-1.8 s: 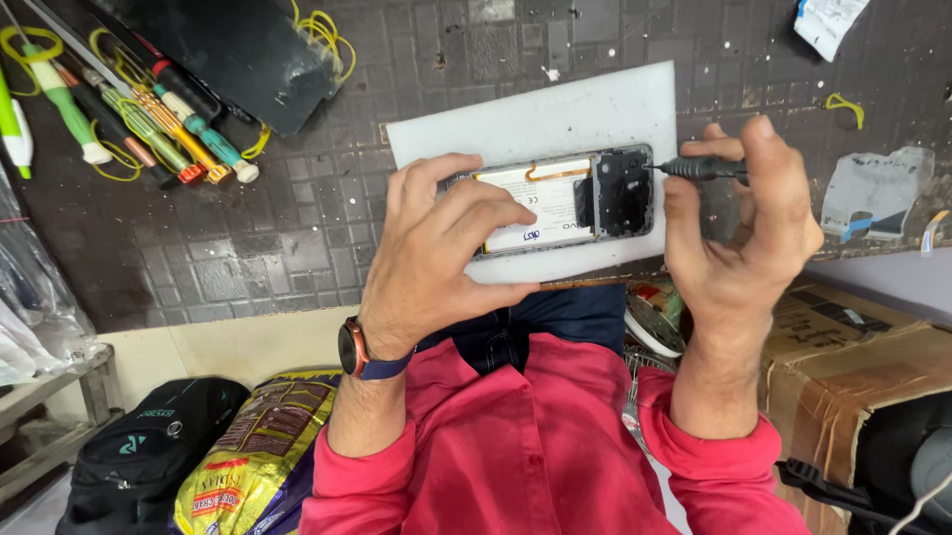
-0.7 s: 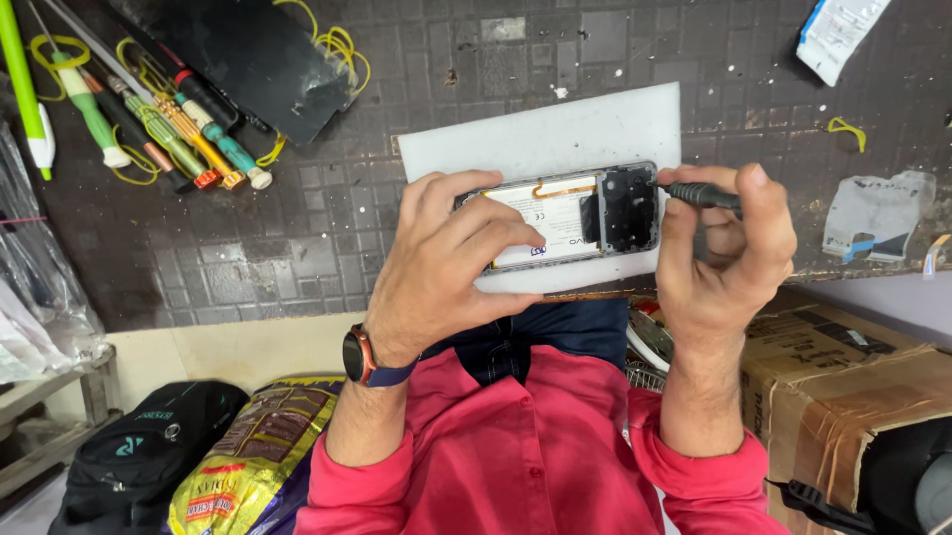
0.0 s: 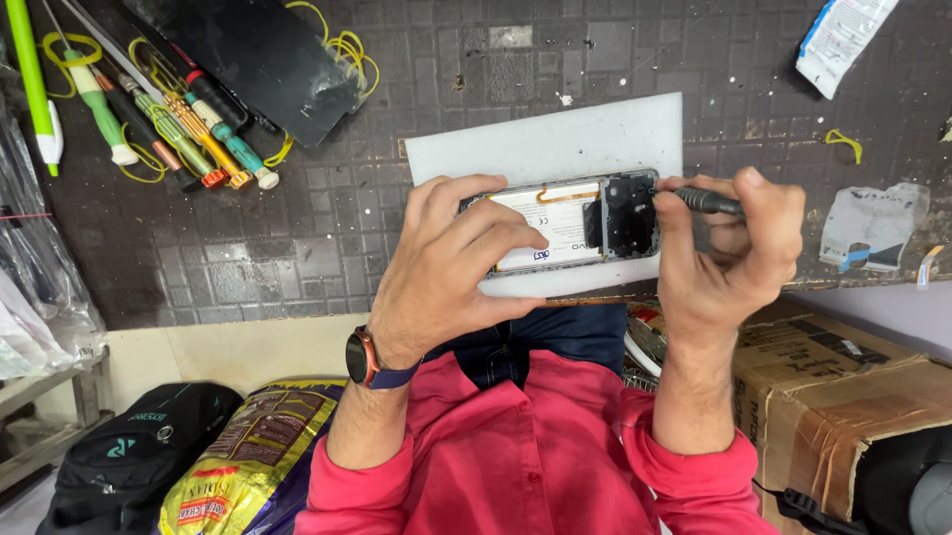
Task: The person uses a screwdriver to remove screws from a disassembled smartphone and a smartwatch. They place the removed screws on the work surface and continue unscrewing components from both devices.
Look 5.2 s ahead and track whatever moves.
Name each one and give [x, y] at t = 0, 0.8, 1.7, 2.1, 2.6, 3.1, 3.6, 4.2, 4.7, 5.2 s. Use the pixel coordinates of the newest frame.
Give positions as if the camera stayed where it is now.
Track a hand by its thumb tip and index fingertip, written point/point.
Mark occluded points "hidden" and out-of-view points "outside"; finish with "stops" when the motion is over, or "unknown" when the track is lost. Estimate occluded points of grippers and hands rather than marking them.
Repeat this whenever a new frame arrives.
grey metal precision screwdriver: [711, 202] [579, 7] [797, 96] [643, 343] [624, 363] [635, 376] [746, 420] [731, 358] [762, 363] [783, 349]
opened smartphone with exposed battery: [561, 224] [566, 227] [568, 225] [584, 226] stops
left hand: [533, 299]/[535, 243] [536, 302]/[536, 250] [545, 306]/[540, 264] [574, 347]/[577, 335] [562, 374]/[561, 364] [562, 386]/[571, 384] [589, 357]/[574, 357] [604, 361]/[587, 354] [619, 347]/[608, 342] [635, 332]/[627, 325]
right hand: [667, 189]/[750, 170] [567, 36]/[589, 23] [762, 84]/[769, 128] [583, 346]/[598, 341] [563, 371]/[581, 381] [578, 388]/[598, 397] [688, 404]/[724, 385] [677, 357]/[827, 319] [690, 348]/[864, 339] [712, 334]/[888, 333]

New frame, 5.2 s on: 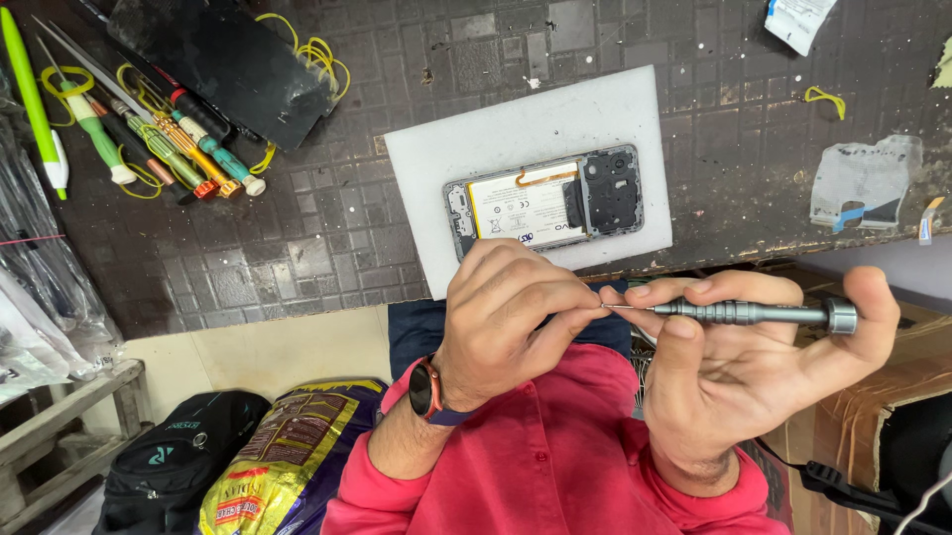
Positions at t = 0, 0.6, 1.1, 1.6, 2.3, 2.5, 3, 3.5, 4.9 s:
grey metal precision screwdriver: [748, 314] [744, 315] [742, 310] [717, 304] [500, 130] [498, 128] [503, 125] [492, 137] [456, 171]
left hand: [600, 305]/[588, 298] [597, 296]/[586, 286] [600, 299]/[586, 284] [581, 292]/[551, 275] [480, 227]/[444, 201] [480, 226]/[444, 204] [458, 218]/[443, 217] [458, 218]/[444, 219] [474, 243]/[421, 168]
right hand: [678, 303]/[852, 290] [667, 307]/[838, 303] [669, 304]/[840, 296] [649, 298]/[817, 291] [463, 165]/[532, 84] [459, 159]/[529, 78] [461, 158]/[537, 75] [458, 166]/[516, 89] [486, 180]/[447, 151]

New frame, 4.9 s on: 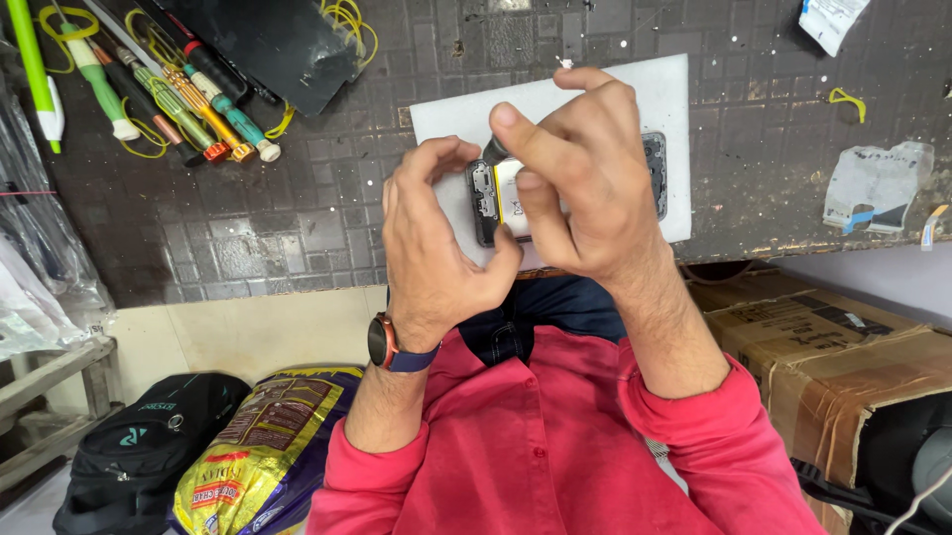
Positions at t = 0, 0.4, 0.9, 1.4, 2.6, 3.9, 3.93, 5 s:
grey metal precision screwdriver: [497, 149] [529, 141] [539, 150] hidden [520, 164] outside outside outside
opened smartphone with exposed battery: [565, 190] [581, 200] stops
white foam pad: [547, 113] [566, 136] [579, 117] stops
left hand: [498, 229]/[453, 147] [527, 242]/[439, 153] [523, 249]/[466, 157] [525, 249]/[440, 146] [519, 248]/[436, 149] [523, 252]/[454, 155] [523, 251]/[455, 156] [521, 254]/[484, 161]
right hand: [523, 161]/[494, 124] [543, 157]/[541, 98] [552, 160]/[571, 116] [515, 183]/[508, 160] [502, 179]/[538, 137] outside outside outside

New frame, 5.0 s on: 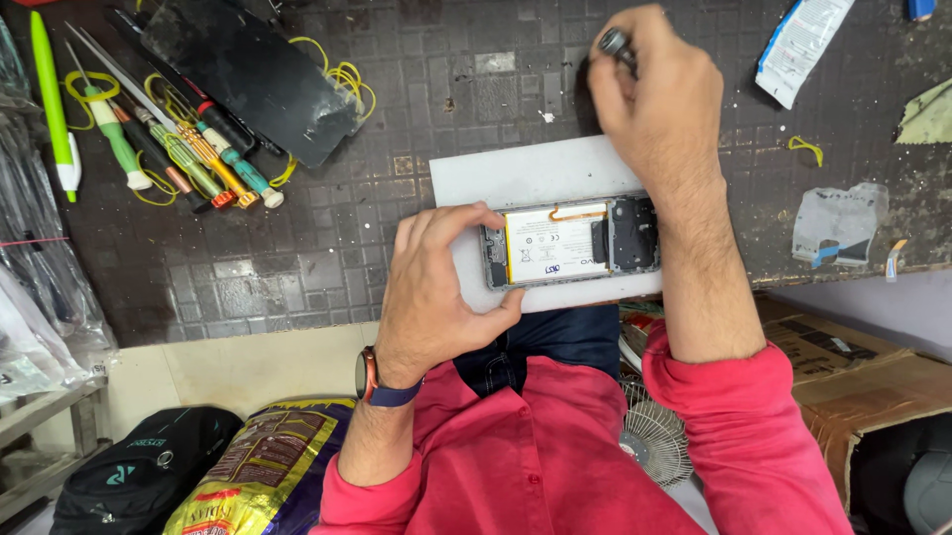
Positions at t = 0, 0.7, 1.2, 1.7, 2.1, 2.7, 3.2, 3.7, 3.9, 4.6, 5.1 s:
grey metal precision screwdriver: [623, 52] [634, 226] [573, 283] [568, 286] [593, 249] [622, 244] [608, 250] [609, 253] [606, 251] [599, 260] [603, 242]
left hand: [514, 289]/[479, 207] [534, 301]/[502, 222] [522, 293]/[522, 268] [525, 298]/[507, 291] [523, 285]/[506, 279] [515, 275]/[505, 259] [514, 273]/[504, 256] [514, 273]/[504, 256] [514, 274]/[504, 257] [514, 269]/[505, 255] [500, 283]/[500, 250]
right hand: [612, 56]/[616, 54] [588, 222]/[597, 216] [526, 282]/[540, 284] [524, 289]/[542, 294] [582, 269]/[568, 254] [643, 251]/[631, 218] [556, 258]/[662, 212] [552, 260]/[658, 218] [551, 259]/[656, 217] [550, 260]/[653, 223] [560, 252]/[680, 200]

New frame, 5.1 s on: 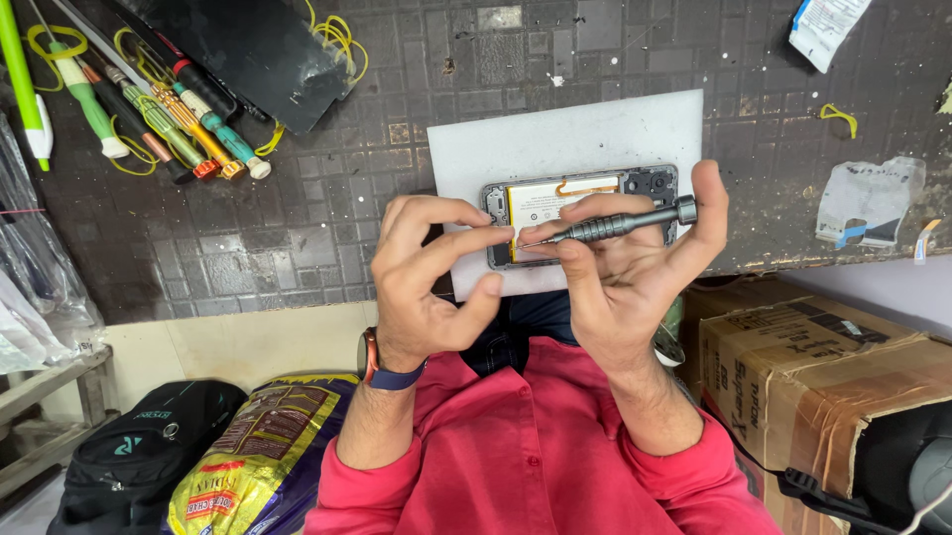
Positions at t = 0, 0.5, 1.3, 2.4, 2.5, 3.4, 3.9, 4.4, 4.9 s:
grey metal precision screwdriver: [613, 226] [594, 232] [558, 262] [524, 278] [527, 273] [526, 274] [527, 274] [527, 274] [525, 287]
left hand: [497, 271]/[497, 234] [465, 226]/[476, 224] stops
right hand: [564, 236]/[703, 181] [548, 255]/[673, 192] [526, 281]/[597, 229] [549, 294]/[534, 278] [543, 306]/[529, 270] [538, 276]/[544, 273] [545, 274]/[539, 275] [536, 270]/[537, 277] [497, 305]/[521, 303]

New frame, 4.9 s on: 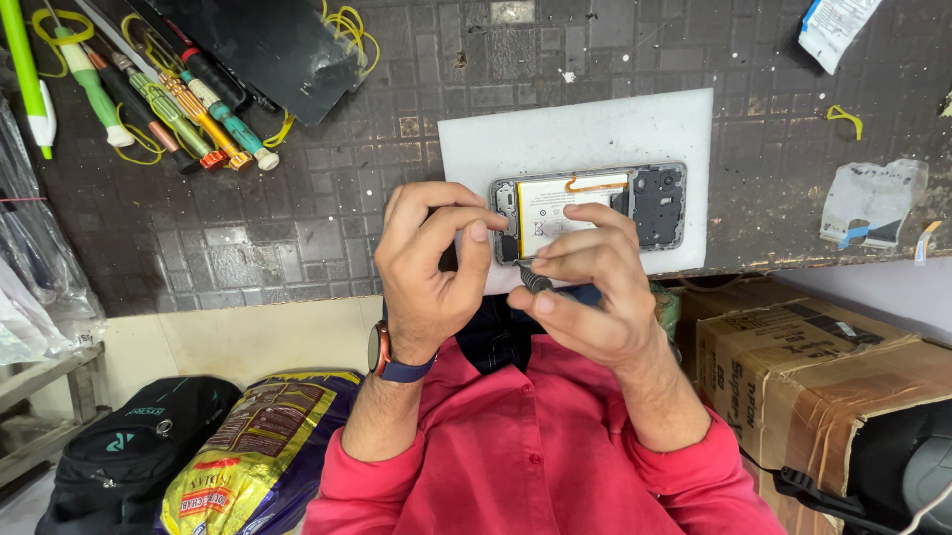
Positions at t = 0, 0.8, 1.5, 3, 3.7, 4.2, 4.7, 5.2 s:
grey metal precision screwdriver: [535, 281] [537, 271] [686, 192] [591, 227] [573, 244] [601, 209] [626, 244] [627, 247]
left hand: [483, 219]/[491, 218] [482, 218]/[491, 218] [481, 220]/[489, 220] [517, 244]/[505, 223] [516, 251]/[510, 239] stops
right hand: [505, 300]/[532, 297] [525, 275]/[548, 267] [662, 214]/[712, 145] [550, 229]/[554, 219] [532, 246]/[561, 263] [587, 243]/[575, 209] [607, 248]/[681, 213] [580, 249]/[694, 225]

